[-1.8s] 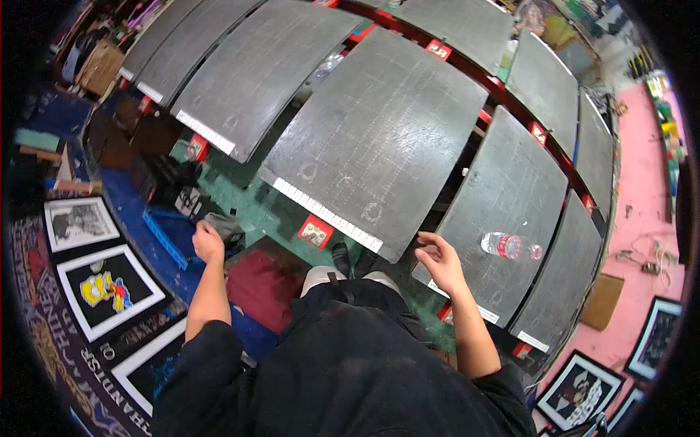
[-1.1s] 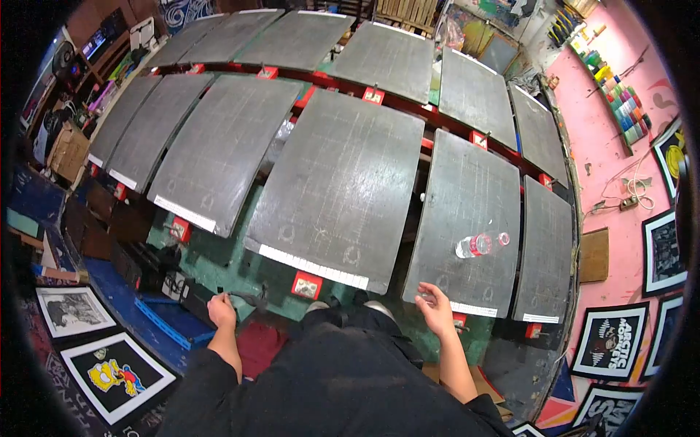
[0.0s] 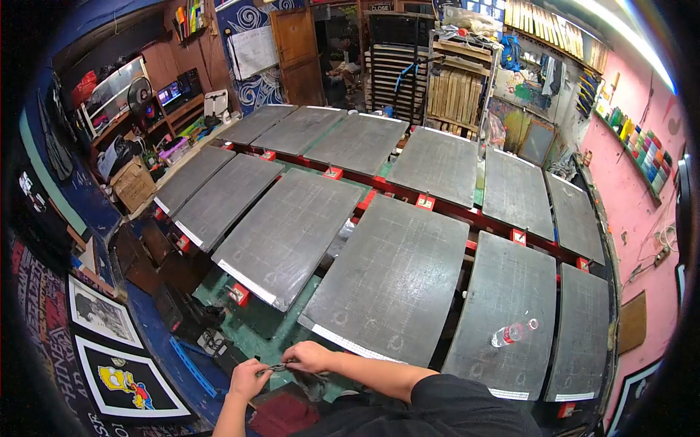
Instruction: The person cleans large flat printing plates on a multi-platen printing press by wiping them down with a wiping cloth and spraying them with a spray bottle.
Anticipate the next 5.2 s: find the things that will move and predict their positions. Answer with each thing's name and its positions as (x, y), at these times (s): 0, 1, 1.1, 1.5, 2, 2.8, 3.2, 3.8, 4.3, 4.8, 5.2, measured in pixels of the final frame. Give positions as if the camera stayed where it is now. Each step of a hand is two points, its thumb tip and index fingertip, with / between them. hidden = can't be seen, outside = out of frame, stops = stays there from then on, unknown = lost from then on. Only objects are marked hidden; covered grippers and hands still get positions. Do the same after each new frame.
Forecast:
grey wiping cloth: (297, 377) (276, 371) (276, 372) (258, 362) (290, 352) (458, 252) (319, 350) (452, 234) (312, 327) (408, 230) (315, 291)
left hand: (272, 374)/(268, 369) (256, 379)/(249, 376) (251, 383)/(246, 380) (230, 371)/(230, 375) (273, 352)/(283, 343) (316, 376)/(316, 375) (374, 371)/(391, 370) (313, 349)/(324, 350) (324, 356)/(329, 357) (323, 353)/(334, 357) (324, 354)/(334, 360)
right hand: (290, 367)/(287, 362) (305, 356)/(300, 349) (308, 357)/(305, 351) (299, 347)/(300, 344) (307, 362)/(307, 338) (453, 255)/(457, 248) (324, 355)/(315, 344) (446, 235)/(455, 229) (312, 332)/(305, 318) (412, 234)/(408, 224) (319, 294)/(315, 283)

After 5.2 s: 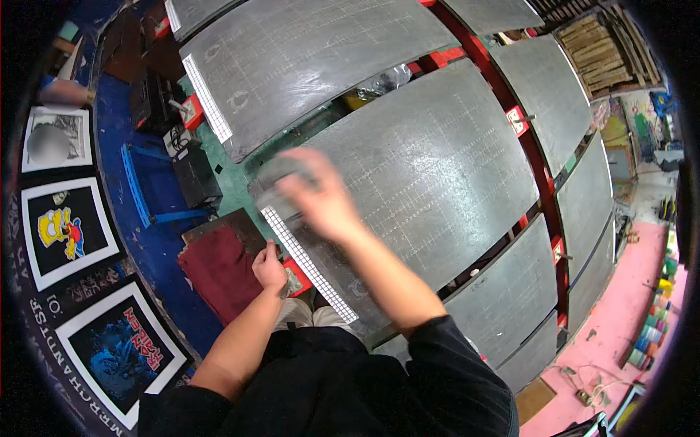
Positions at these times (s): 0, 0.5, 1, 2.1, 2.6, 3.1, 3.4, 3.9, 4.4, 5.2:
grey wiping cloth: (278, 177) (396, 113) (471, 133) (348, 213) (439, 182) (238, 254) (414, 197) hidden hidden hidden
left hand: (269, 240)/(279, 251) (271, 239)/(281, 252) (271, 239)/(279, 254) (273, 236)/(282, 250) (273, 238)/(282, 251) (261, 239)/(271, 239) (272, 238)/(282, 251) stops
right hand: (283, 187)/(287, 158) (407, 126)/(398, 100) (456, 131)/(470, 123) (355, 225)/(350, 203) (423, 194)/(427, 190) (263, 264)/(242, 237) (399, 201)/(404, 179) (300, 217)/(288, 197) (341, 284)/(329, 264) (355, 290)/(348, 267)

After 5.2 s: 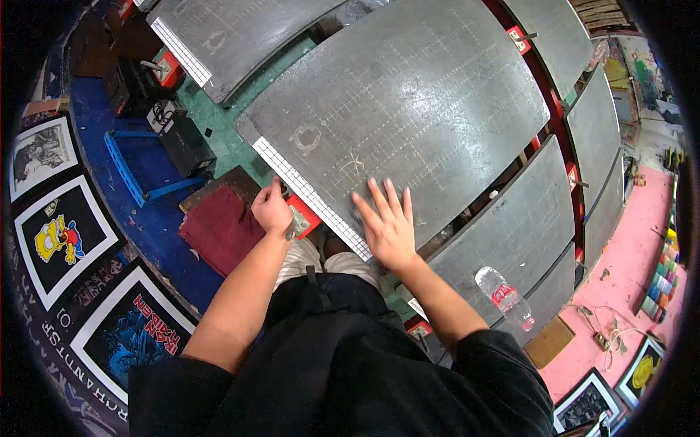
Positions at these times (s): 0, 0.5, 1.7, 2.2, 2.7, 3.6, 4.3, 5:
grey wiping cloth: hidden hidden hidden (510, 99) (523, 113) (513, 97) (531, 94) (525, 76)
left hand: (273, 176)/(281, 188) (272, 175)/(281, 184) (273, 183)/(283, 186) (244, 98)/(251, 102) (246, 98)/(252, 108) (248, 93)/(253, 108) stops
right hand: (369, 220)/(358, 194) (404, 218)/(400, 194) (385, 82)/(386, 55) (512, 106)/(525, 93) (522, 117)/(536, 108) (510, 103)/(523, 89) (526, 103)/(538, 94) (522, 83)/(529, 72)

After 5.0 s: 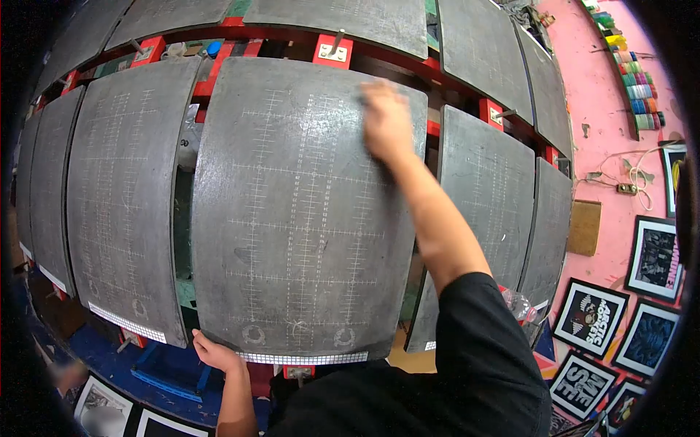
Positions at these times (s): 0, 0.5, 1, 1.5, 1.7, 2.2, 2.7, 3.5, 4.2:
grey wiping cloth: (365, 94) (215, 77) (221, 72) (256, 74) (270, 76) (308, 81) (390, 99) (396, 143) (391, 106)
right hand: (368, 107)/(366, 84) (224, 89)/(227, 62) (230, 87)/(220, 69) (236, 153)/(216, 138) (226, 112)/(217, 93) (309, 97)/(303, 77) (393, 112)/(396, 89) (398, 145)/(403, 121) (397, 117)/(399, 93)

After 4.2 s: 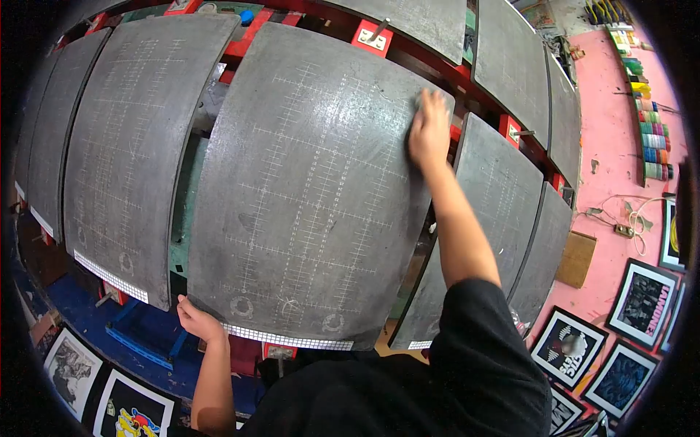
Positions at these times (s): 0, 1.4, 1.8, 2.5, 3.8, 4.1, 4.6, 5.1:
grey wiping cloth: (420, 102) (430, 139) (396, 176) (320, 258) (371, 275) (430, 115) (385, 96) (318, 71)
right hand: (424, 113)/(430, 91) (432, 145)/(440, 121) (350, 95)/(349, 67) (339, 254)/(314, 234) (380, 277)/(375, 255) (427, 124)/(438, 105) (387, 106)/(388, 80) (331, 84)/(328, 56)

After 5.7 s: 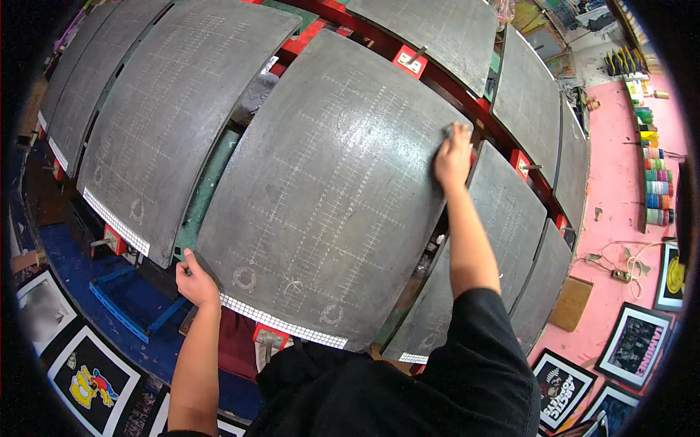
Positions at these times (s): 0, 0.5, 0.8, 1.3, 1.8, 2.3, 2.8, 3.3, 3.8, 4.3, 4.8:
grey wiping cloth: (452, 130) (440, 147) (468, 90) (466, 120) (471, 120) (338, 87) (450, 111) (209, 209) (395, 145) (390, 162) (180, 351)
left hand: (186, 249)/(194, 267) (187, 250)/(193, 269) (188, 252)/(194, 269) (186, 250)/(192, 266) (185, 248)/(193, 266) (185, 247)/(193, 267) (186, 248)/(193, 267) (182, 251)/(191, 267) (183, 251)/(192, 267) (181, 257)/(190, 263) (182, 312)/(192, 294)
right hand: (445, 142)/(455, 123) (442, 155)/(452, 133) (461, 102)/(471, 87) (459, 141)/(458, 128) (469, 132)/(468, 118) (354, 104)/(348, 84) (441, 115)/(453, 101) (231, 214)/(211, 194) (398, 158)/(391, 140) (385, 180)/(381, 156) (195, 348)/(175, 337)

